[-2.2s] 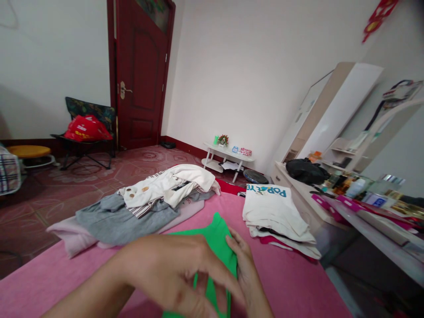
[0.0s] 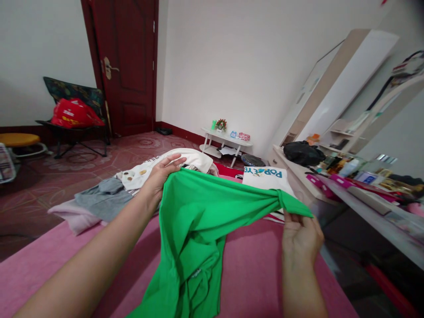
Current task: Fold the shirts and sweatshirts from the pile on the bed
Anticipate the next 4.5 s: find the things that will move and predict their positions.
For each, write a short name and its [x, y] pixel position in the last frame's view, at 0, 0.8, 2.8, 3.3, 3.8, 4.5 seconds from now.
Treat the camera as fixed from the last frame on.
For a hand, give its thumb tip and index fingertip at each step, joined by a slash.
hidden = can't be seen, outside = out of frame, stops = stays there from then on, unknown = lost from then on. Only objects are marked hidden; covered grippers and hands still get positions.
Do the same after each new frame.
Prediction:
green T-shirt: [199, 234] [216, 235] [222, 243] [221, 231] [205, 283] [204, 273]
left hand: [183, 170]/[181, 155] [214, 188]/[216, 177] [215, 211]/[216, 207] [216, 301]/[229, 304] [180, 199]/[188, 193] [179, 214]/[180, 207]

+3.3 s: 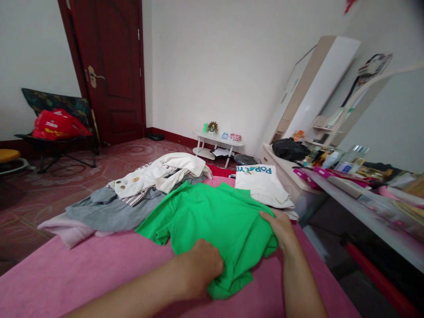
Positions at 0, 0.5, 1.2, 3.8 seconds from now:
green T-shirt: [215, 228] [199, 273] [202, 271] [218, 259]
left hand: [214, 294]/[226, 295] [172, 200]/[180, 195] [174, 217]/[175, 210] [174, 177]/[173, 170]
right hand: [260, 211]/[258, 211] [313, 195]/[300, 197] [270, 220]/[271, 227] [283, 221]/[282, 206]

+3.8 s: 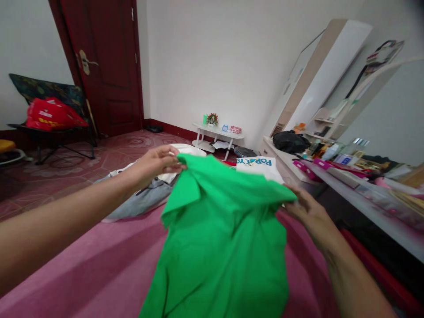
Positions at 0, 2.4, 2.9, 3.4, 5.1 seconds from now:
green T-shirt: [222, 243] hidden [207, 247] [209, 237] [210, 237]

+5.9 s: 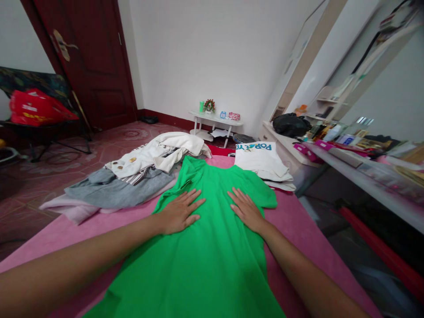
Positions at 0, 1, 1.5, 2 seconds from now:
green T-shirt: [205, 243] [204, 241] [203, 234] [198, 247]
right hand: [231, 206]/[228, 193] [285, 279]/[295, 294] [234, 226]/[233, 225] [203, 189]/[201, 191]

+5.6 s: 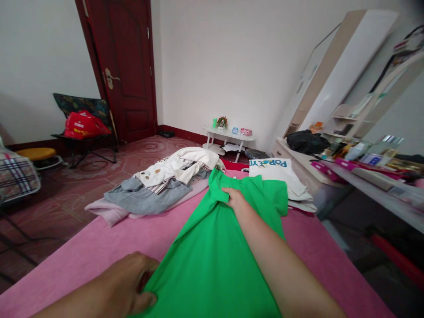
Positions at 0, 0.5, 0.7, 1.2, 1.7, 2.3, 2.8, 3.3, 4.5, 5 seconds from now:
green T-shirt: [222, 252] [241, 247] [239, 239] [239, 231] [239, 233] [245, 246] [246, 244] [243, 282] [247, 272] [246, 272]
right hand: [224, 183]/[223, 184] [246, 187]/[248, 185] [246, 193]/[249, 190] [250, 196]/[251, 185] [251, 198]/[253, 190] [283, 200]/[289, 197] [288, 194]/[290, 196] [282, 256]/[276, 241] outside unknown

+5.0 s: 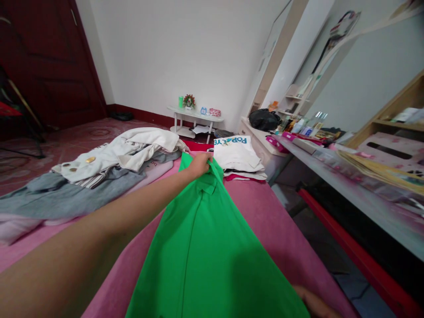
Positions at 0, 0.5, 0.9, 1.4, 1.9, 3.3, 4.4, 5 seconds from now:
green T-shirt: [205, 243] [190, 227] [191, 212] [196, 210] [199, 203] [192, 236] hidden [182, 233]
left hand: [204, 166]/[212, 163] [192, 171]/[198, 173] [206, 170]/[199, 167] [189, 169]/[195, 164] [193, 168]/[196, 169] [170, 194]/[181, 183] unknown

